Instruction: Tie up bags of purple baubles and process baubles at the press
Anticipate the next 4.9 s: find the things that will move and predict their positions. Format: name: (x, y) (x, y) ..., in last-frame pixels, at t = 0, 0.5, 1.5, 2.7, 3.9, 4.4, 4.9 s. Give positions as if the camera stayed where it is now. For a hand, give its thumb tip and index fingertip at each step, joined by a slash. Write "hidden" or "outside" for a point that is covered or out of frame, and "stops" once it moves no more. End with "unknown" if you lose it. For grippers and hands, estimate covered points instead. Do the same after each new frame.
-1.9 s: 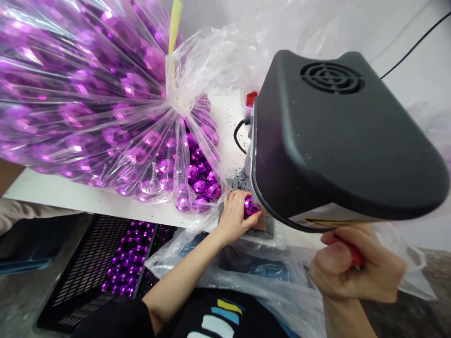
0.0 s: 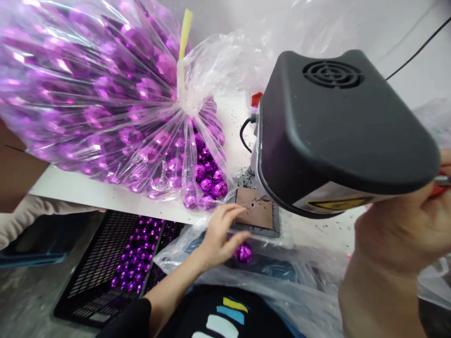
red press lever handle: (438, 185) (436, 175) (436, 158) (345, 247) hidden hidden (431, 198)
purple faceted bauble: (219, 190) (232, 195) (255, 203) (257, 202) (247, 244) hidden hidden
purple faceted bauble: hidden hidden hidden hidden hidden (214, 180) (223, 190)
right hand: (399, 160)/(371, 161) (397, 148)/(372, 154) (396, 136)/(373, 142) (321, 229)/(325, 239) unknown

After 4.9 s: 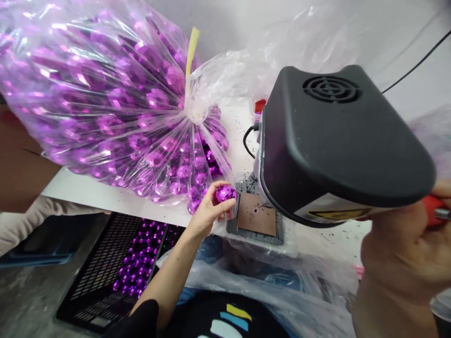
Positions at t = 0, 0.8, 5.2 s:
red press lever handle: (435, 209) (425, 148) (437, 195)
purple faceted bauble: (225, 195) (247, 204) hidden
left hand: (234, 199)/(227, 184) (252, 209)/(248, 195) (245, 221)/(241, 196)
right hand: (370, 184)/(370, 178) (380, 139)/(369, 142) (399, 178)/(372, 174)

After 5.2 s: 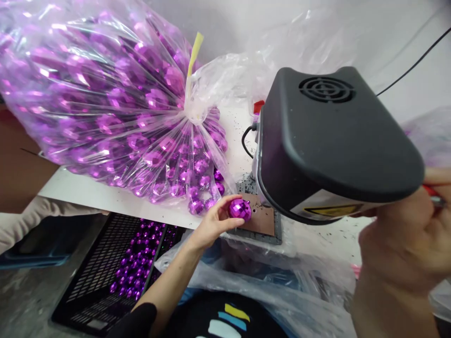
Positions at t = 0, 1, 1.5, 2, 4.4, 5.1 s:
red press lever handle: (431, 193) (421, 151) (425, 184) (354, 255) hidden (420, 153)
purple faceted bauble: (240, 209) (257, 209) (258, 209) (258, 210) hidden hidden
purple faceted bauble: hidden hidden hidden hidden (217, 189) (256, 209)
left hand: (244, 221)/(241, 196) (269, 218)/(258, 202) (270, 219)/(259, 202) (268, 218)/(261, 202) (227, 193)/(220, 176) (262, 217)/(257, 199)
right hand: (394, 177)/(369, 173) (380, 141)/(368, 140) (378, 165)/(373, 163) (325, 235)/(328, 235) (382, 139)/(365, 141) (377, 141)/(363, 144)

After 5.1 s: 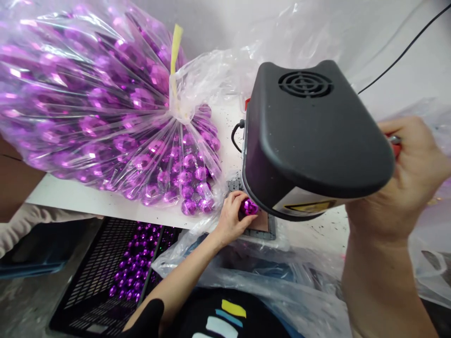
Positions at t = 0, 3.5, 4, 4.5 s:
purple faceted bauble: hidden (209, 202) (212, 205) (206, 192)
left hand: (255, 214)/(250, 196) (208, 215)/(211, 200) (213, 205)/(215, 201) (213, 197)/(206, 180)

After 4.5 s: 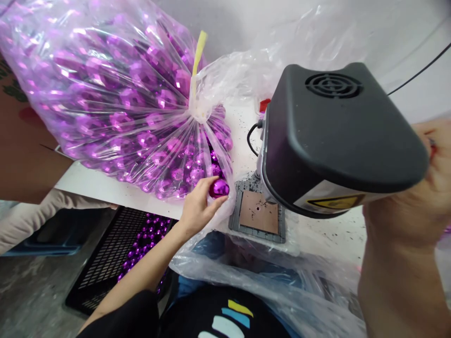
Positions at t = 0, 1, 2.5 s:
red press lever handle: (431, 148) (432, 152) (361, 253)
purple faceted bauble: (219, 189) (258, 207) (261, 209)
left hand: (225, 195)/(219, 178) (265, 215)/(262, 201) (270, 216)/(265, 204)
right hand: (406, 129)/(376, 147) (417, 127)/(375, 148) (334, 235)/(331, 234)

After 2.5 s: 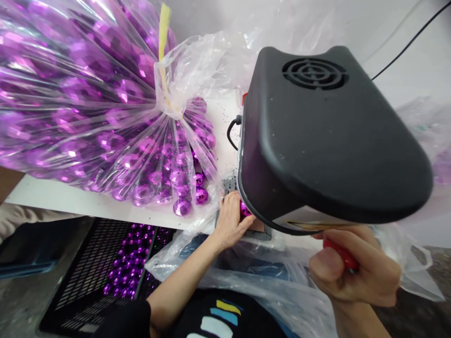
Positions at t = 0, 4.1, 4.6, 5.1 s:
red press lever handle: (342, 255) hidden hidden (411, 146)
left hand: (255, 215)/(251, 203) (143, 188)/(161, 189) unknown

